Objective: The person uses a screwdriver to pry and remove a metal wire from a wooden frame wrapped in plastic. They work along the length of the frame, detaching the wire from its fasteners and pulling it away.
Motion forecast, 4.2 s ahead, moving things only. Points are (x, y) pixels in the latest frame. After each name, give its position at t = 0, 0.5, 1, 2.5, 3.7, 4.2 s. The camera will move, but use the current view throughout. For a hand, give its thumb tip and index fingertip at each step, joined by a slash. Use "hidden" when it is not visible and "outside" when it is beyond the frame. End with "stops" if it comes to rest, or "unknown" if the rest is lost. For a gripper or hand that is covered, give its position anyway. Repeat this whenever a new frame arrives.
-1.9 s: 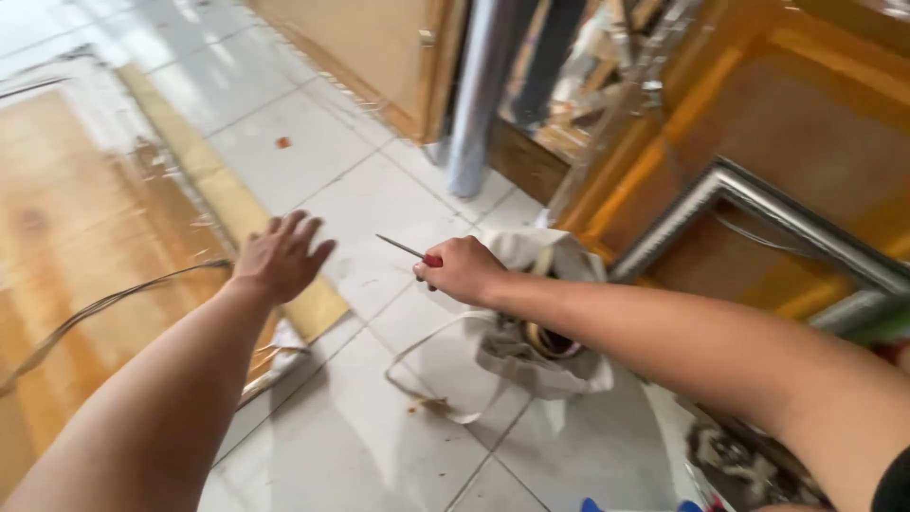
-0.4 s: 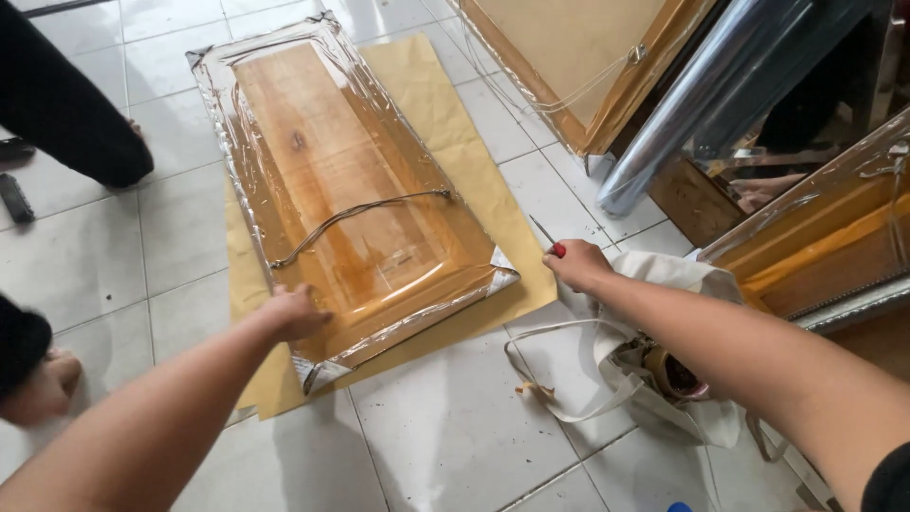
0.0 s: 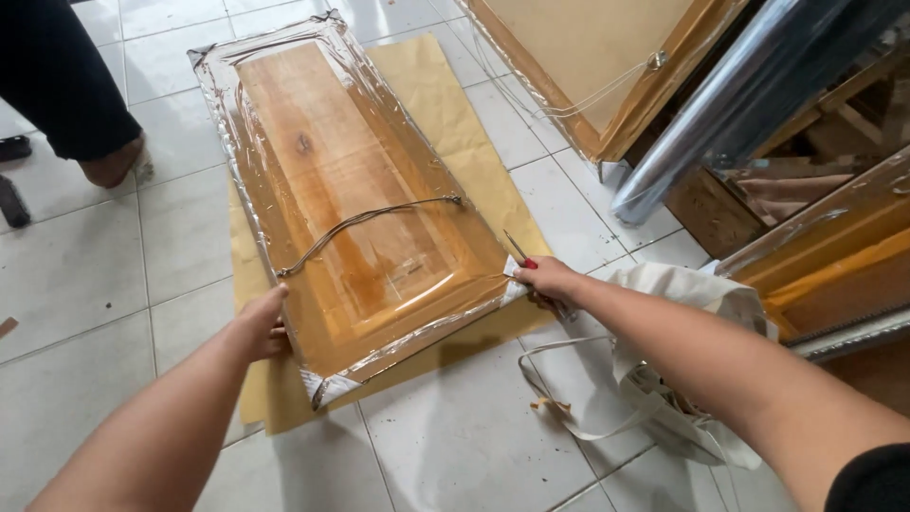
screwdriver with red collar: (528, 263) (554, 293) (565, 287) (515, 260) (440, 384) (485, 316)
long plastic-wrapped wooden frame: (346, 192) (376, 186) (385, 189) (382, 196) (322, 239) (322, 241)
metal hanging wire: (365, 215) (365, 215) (365, 215) (365, 215) (365, 215) (274, 338)
left hand: (286, 286)/(271, 306) (306, 276)/(294, 297) (329, 278)/(309, 287) (523, 309)/(495, 292) (224, 346)/(188, 346) (405, 347)/(404, 313)
right hand: (514, 274)/(516, 268) (533, 309)/(536, 299) (543, 299)/(549, 288) (513, 247)/(496, 265) (418, 392)/(442, 399) (469, 322)/(472, 309)

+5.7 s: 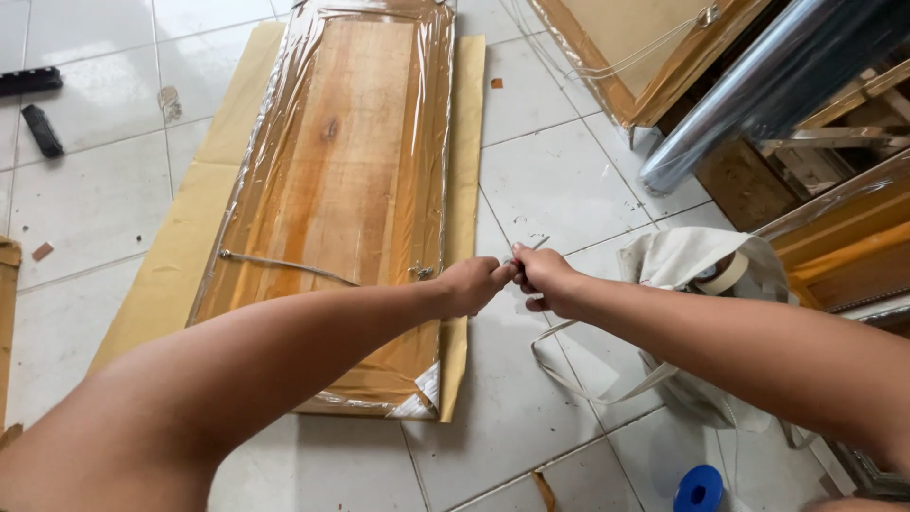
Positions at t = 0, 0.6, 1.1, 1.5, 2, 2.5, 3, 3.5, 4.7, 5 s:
screwdriver with red collar: (515, 262) (542, 249) (512, 263) (483, 246) (447, 224) (452, 245) (440, 245) (429, 249) stops
left hand: (514, 264)/(498, 291) (464, 259)/(464, 257) (477, 284)/(477, 278) (490, 289)/(488, 285) (455, 232)/(447, 255) (401, 296)/(425, 270) stops
right hand: (516, 246)/(510, 272) (551, 255)/(542, 249) (519, 267)/(510, 262) (507, 270)/(492, 263) (469, 245)/(477, 227) (474, 240)/(469, 225) (455, 242)/(456, 228) (417, 237)/(452, 237) (405, 228)/(452, 228) (417, 242)/(450, 236)

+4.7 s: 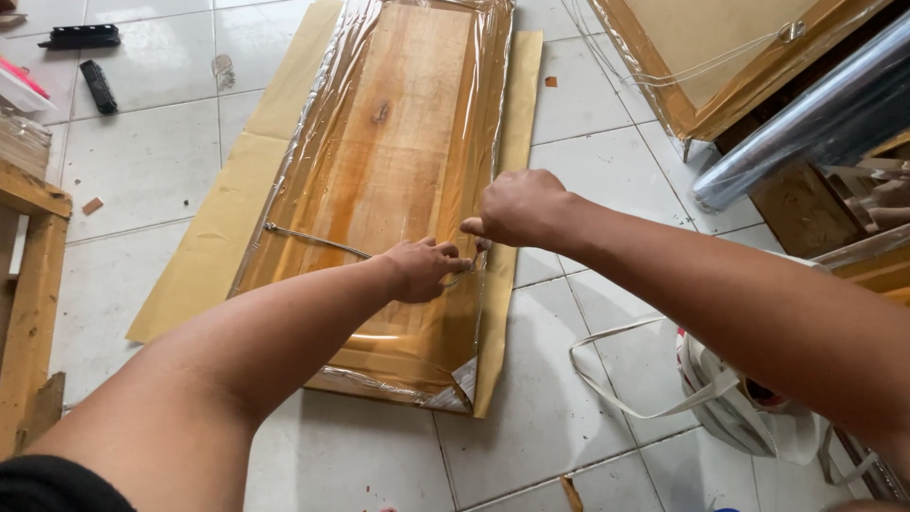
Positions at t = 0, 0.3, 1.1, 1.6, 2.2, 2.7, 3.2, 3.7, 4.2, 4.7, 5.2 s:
left hand: (442, 287)/(466, 267) (442, 286)/(465, 268) (443, 285)/(461, 272) (444, 283)/(460, 272) (440, 289)/(463, 271) (439, 290)/(452, 277) (439, 289)/(450, 277) (441, 291)/(452, 277) (442, 302)/(454, 273) (450, 283)/(464, 268) (449, 285)/(463, 270)
right hand: (463, 222)/(508, 226) (475, 237)/(506, 234) (476, 208)/(509, 218) (480, 258)/(488, 253) (502, 225)/(494, 221) (493, 235)/(488, 233) (493, 229)/(488, 229) (489, 227)/(489, 227) (494, 226)/(535, 238) (489, 229)/(524, 227) (494, 246)/(507, 239)

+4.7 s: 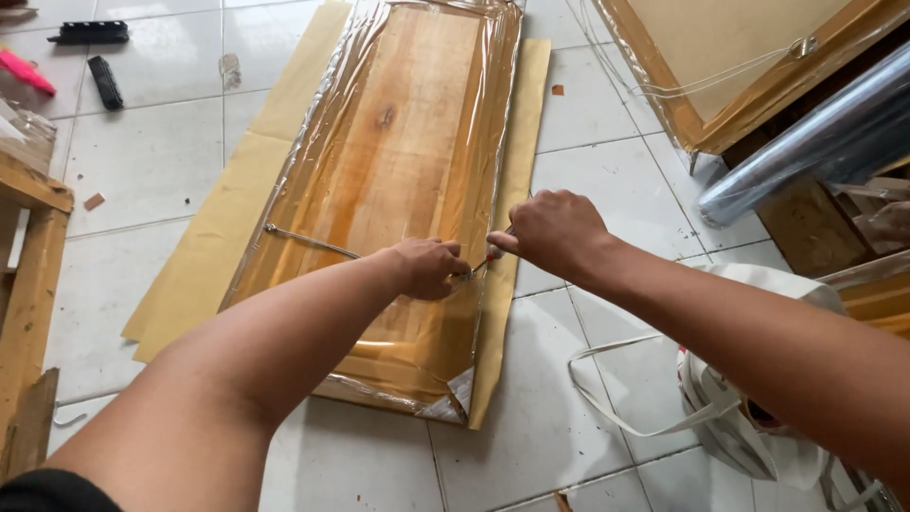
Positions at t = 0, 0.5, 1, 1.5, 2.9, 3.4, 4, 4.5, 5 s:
right hand: (492, 239)/(527, 238) (497, 255)/(510, 249) (468, 243)/(464, 186) (488, 227)/(515, 240) (485, 262)/(490, 254) (507, 239)/(513, 239) (471, 231)/(490, 196) (507, 254)/(502, 253) (480, 231)/(481, 195)

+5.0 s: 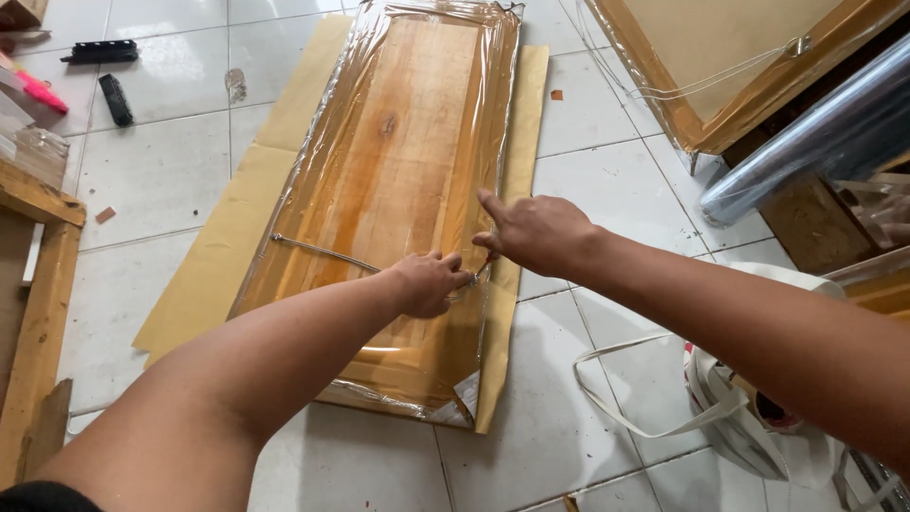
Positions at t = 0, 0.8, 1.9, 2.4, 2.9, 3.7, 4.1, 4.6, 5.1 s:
screwdriver with red collar: (491, 257) (483, 259) (603, 244) (610, 245) (613, 249) (619, 255) (664, 226) (664, 230) (678, 227)
metal hanging wire: (373, 267) (373, 267) hidden hidden (529, 303) (532, 301) (533, 303) hidden hidden
left hand: (445, 304)/(462, 282) (443, 309)/(469, 274) (560, 337)/(570, 277) (550, 318)/(570, 278) (573, 272)/(580, 267) (571, 270)/(575, 272) (568, 277)/(579, 270) (583, 271)/(579, 277) (636, 278)/(633, 281)
right hand: (481, 234)/(481, 198) (461, 241)/(477, 205) (601, 225)/(614, 216) (623, 233)/(611, 234) (594, 225)/(596, 194) (626, 249)/(651, 251) (687, 215)/(688, 237) (685, 230)/(676, 249) (699, 231)/(685, 252)

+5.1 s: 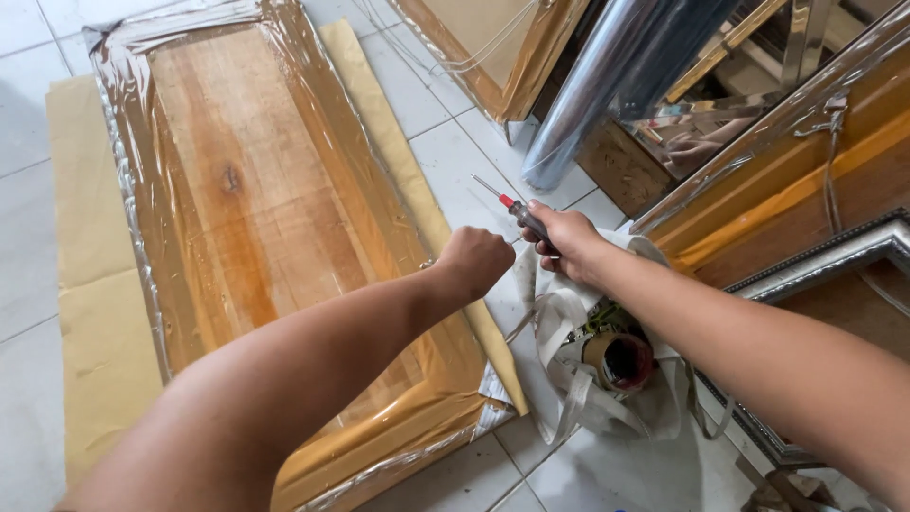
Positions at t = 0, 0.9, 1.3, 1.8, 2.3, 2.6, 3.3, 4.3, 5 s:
screwdriver with red collar: (510, 203) (451, 194) (244, 306) (140, 368) (125, 380) (117, 386) (113, 379) (118, 382) (114, 374)
left hand: (489, 265)/(488, 269) (337, 257)/(331, 267) (158, 403)/(173, 369) (148, 453)/(187, 385) (150, 457)/(188, 383) (161, 456)/(192, 384) (177, 459)/(196, 380) (164, 458)/(193, 375) (188, 380)/(196, 365)
right hand: (529, 202)/(525, 225) (469, 202)/(467, 215) (265, 292)/(268, 272) (131, 368)/(136, 343) (112, 373)/(121, 354) (100, 384)/(117, 361) (77, 370)/(127, 345) (117, 400)/(125, 372) (81, 375)/(119, 340)

